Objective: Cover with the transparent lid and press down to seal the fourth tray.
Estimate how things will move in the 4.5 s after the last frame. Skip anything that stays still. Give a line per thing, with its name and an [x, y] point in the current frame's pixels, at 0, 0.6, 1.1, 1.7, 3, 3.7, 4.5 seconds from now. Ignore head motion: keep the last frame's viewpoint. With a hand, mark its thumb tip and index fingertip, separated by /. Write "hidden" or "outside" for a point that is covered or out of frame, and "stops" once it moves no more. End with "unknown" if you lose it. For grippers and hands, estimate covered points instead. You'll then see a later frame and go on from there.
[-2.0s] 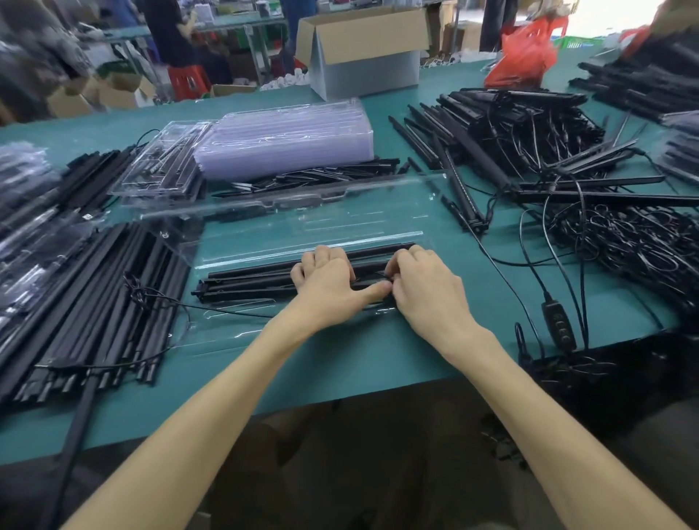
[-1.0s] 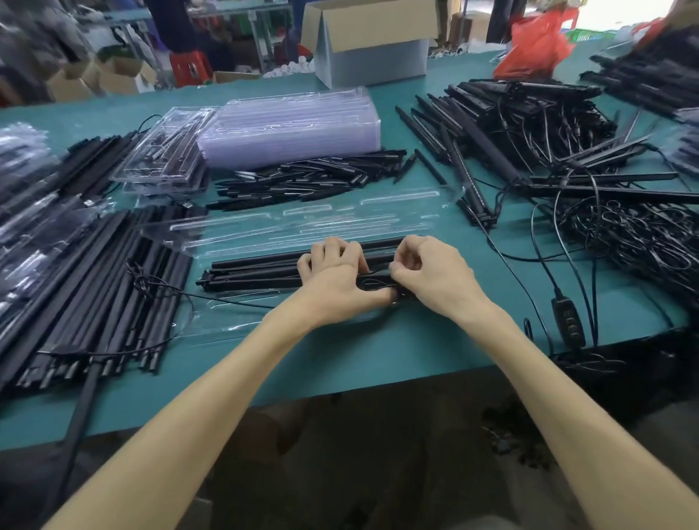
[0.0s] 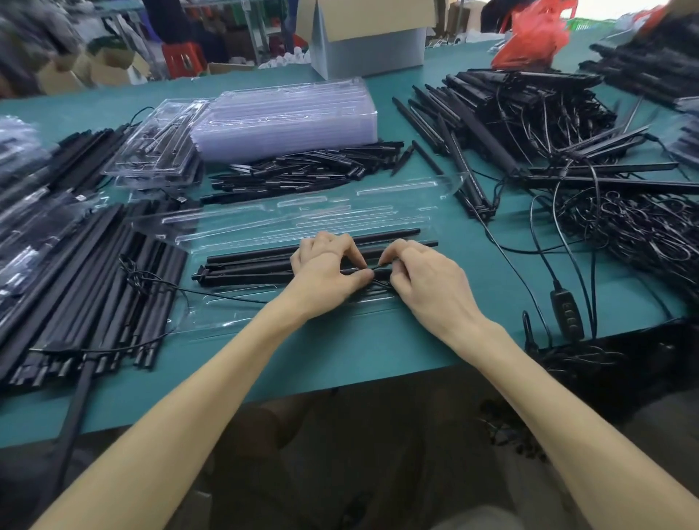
left hand: [373, 267]/[363, 263] [390, 275]/[368, 265] [395, 282]/[367, 268] [390, 275]/[367, 270] [392, 277]/[373, 265] [411, 272]/[386, 270] [409, 275]/[384, 271]
right hand: [398, 262]/[386, 261] [398, 266]/[389, 266] [393, 279]/[385, 265] [389, 283]/[394, 275] [400, 277]/[402, 280] [400, 275]/[409, 281] [428, 192]/[419, 183]

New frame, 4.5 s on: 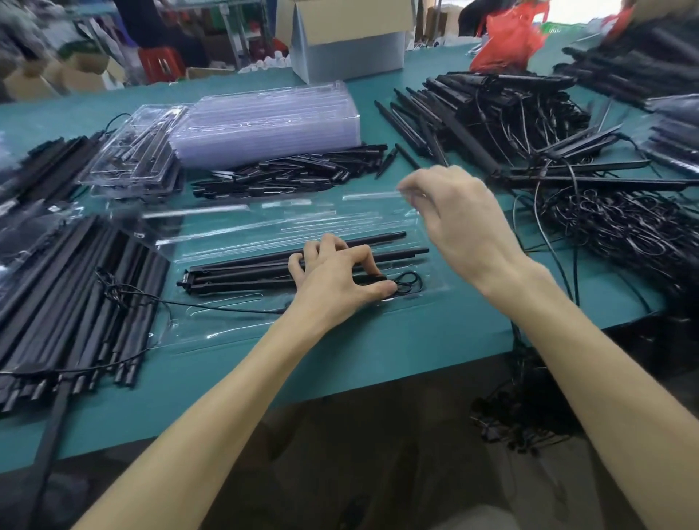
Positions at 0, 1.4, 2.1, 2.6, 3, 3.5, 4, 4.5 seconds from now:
clear plastic clamshell tray: [293, 262] [294, 279] [291, 280] [292, 280] [290, 280] [292, 263] [288, 280] [287, 284]
left hand: [398, 279]/[373, 276] [379, 271]/[374, 269] [376, 275]/[375, 273] [372, 274]/[375, 269] [375, 276]/[383, 265] [371, 273]/[379, 276] [370, 273]/[380, 260] [378, 275]/[384, 264]
right hand: [413, 196]/[404, 187] [434, 276]/[432, 268] [437, 268]/[434, 266] [436, 273]/[434, 268] [437, 275]/[434, 271] [431, 186]/[431, 194] [437, 258]/[435, 254] [439, 283]/[433, 268]

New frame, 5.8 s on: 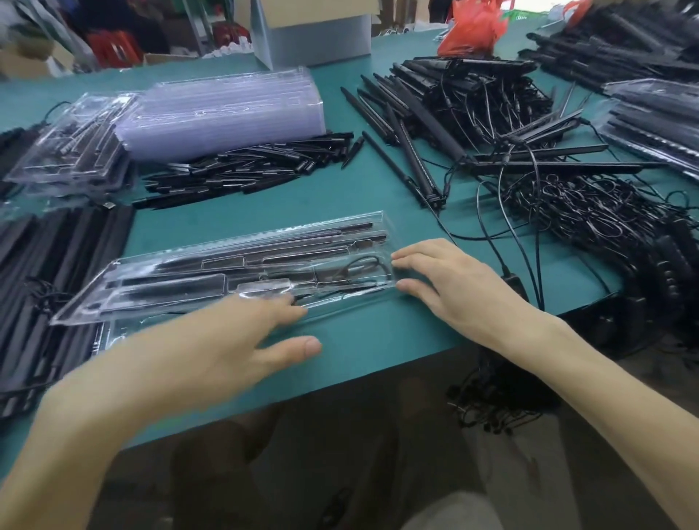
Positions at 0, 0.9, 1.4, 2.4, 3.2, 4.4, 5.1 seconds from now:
clear plastic clamshell tray: [242, 275] [251, 283] [250, 284] [248, 284] [247, 281] [270, 263] [271, 254]
black folded rod lamp with USB cable: [251, 268] [251, 268] [251, 268] [251, 268] [251, 268] [265, 254] [268, 250]
left hand: [320, 346]/[320, 300] [385, 289]/[377, 236] [384, 289]/[375, 235] [379, 285]/[370, 233] [378, 282]/[367, 233] [238, 292]/[246, 280] [245, 258]/[257, 255]
right hand: [400, 278]/[395, 259] [398, 273]/[397, 269] [389, 260]/[402, 253] [388, 261]/[393, 272] [379, 257]/[387, 266] [395, 244]/[397, 255] [322, 260]/[303, 255]

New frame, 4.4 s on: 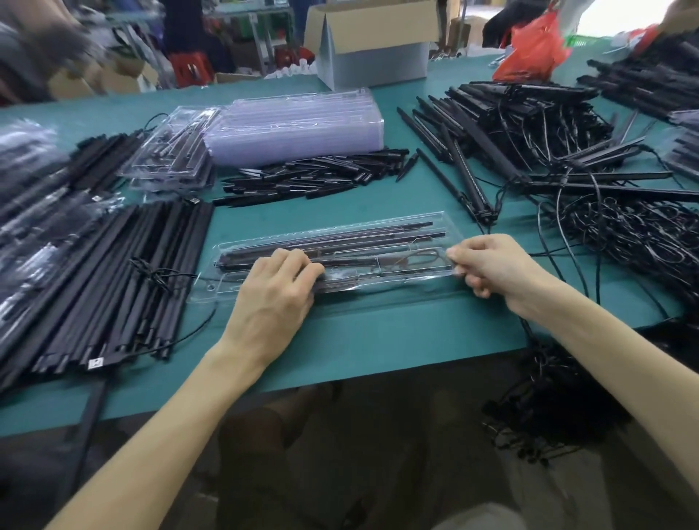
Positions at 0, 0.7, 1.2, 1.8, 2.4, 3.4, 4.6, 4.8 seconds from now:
clear plastic clamshell tray: [333, 260] [337, 252] [337, 251] [332, 252] [329, 247] [335, 244] [335, 252] [335, 253]
left hand: [305, 283]/[312, 273] [316, 253]/[324, 252] [319, 252]/[320, 255] [316, 255]/[315, 255] [316, 245]/[309, 249] [315, 247]/[312, 249] [320, 253]/[319, 272] [320, 251]/[317, 265]
right hand: [448, 253]/[450, 264] [381, 262]/[364, 256] [373, 244]/[365, 257] [358, 237]/[359, 254] [358, 237]/[357, 242] [363, 234]/[360, 242] [363, 239]/[366, 262] [362, 241]/[366, 262]

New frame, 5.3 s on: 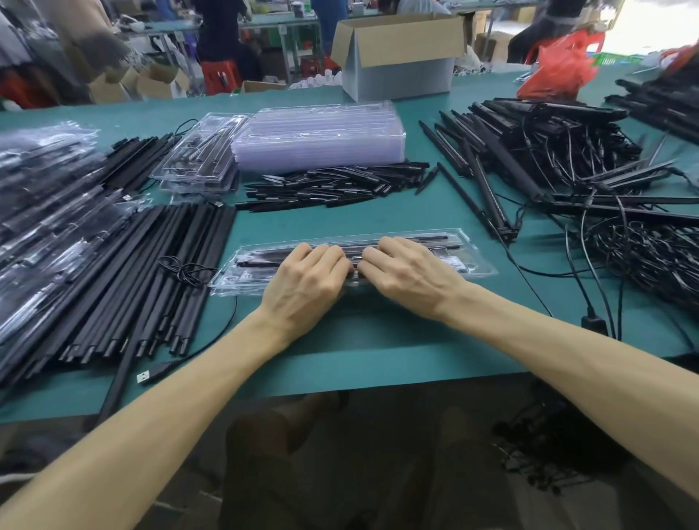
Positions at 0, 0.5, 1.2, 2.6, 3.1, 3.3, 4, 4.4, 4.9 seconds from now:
clear plastic clamshell tray: [352, 263] [352, 262] [353, 264] [353, 265] [357, 258] [358, 256] [368, 250] stops
black folded rod lamp with USB cable: [349, 255] [350, 254] [351, 256] [351, 256] [352, 253] [355, 252] [366, 242] stops
left hand: [343, 264]/[337, 273] [344, 263]/[335, 273] [346, 272]/[336, 274] [337, 288]/[343, 279] [318, 281]/[332, 264] [323, 274]/[332, 265] [285, 294]/[282, 255] [281, 289]/[250, 253] [272, 292]/[252, 257]
right hand: [381, 254]/[382, 274] [382, 254]/[383, 274] [381, 259]/[382, 278] [375, 266]/[378, 278] [388, 256]/[382, 266] [387, 258]/[382, 264] [370, 282]/[379, 264] [347, 277]/[360, 254] [329, 270]/[336, 259]

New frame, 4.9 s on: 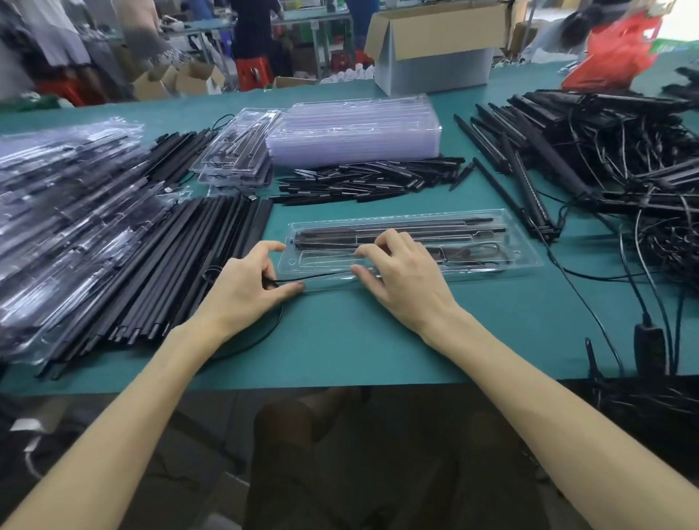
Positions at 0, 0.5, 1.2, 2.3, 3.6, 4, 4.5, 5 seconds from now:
left hand: [303, 285]/[285, 249] [281, 253]/[276, 271] [301, 262]/[300, 266] [303, 265]/[298, 271] [302, 262]/[299, 262] [303, 258]/[302, 259] [301, 263]/[302, 260] [301, 266]/[300, 264]

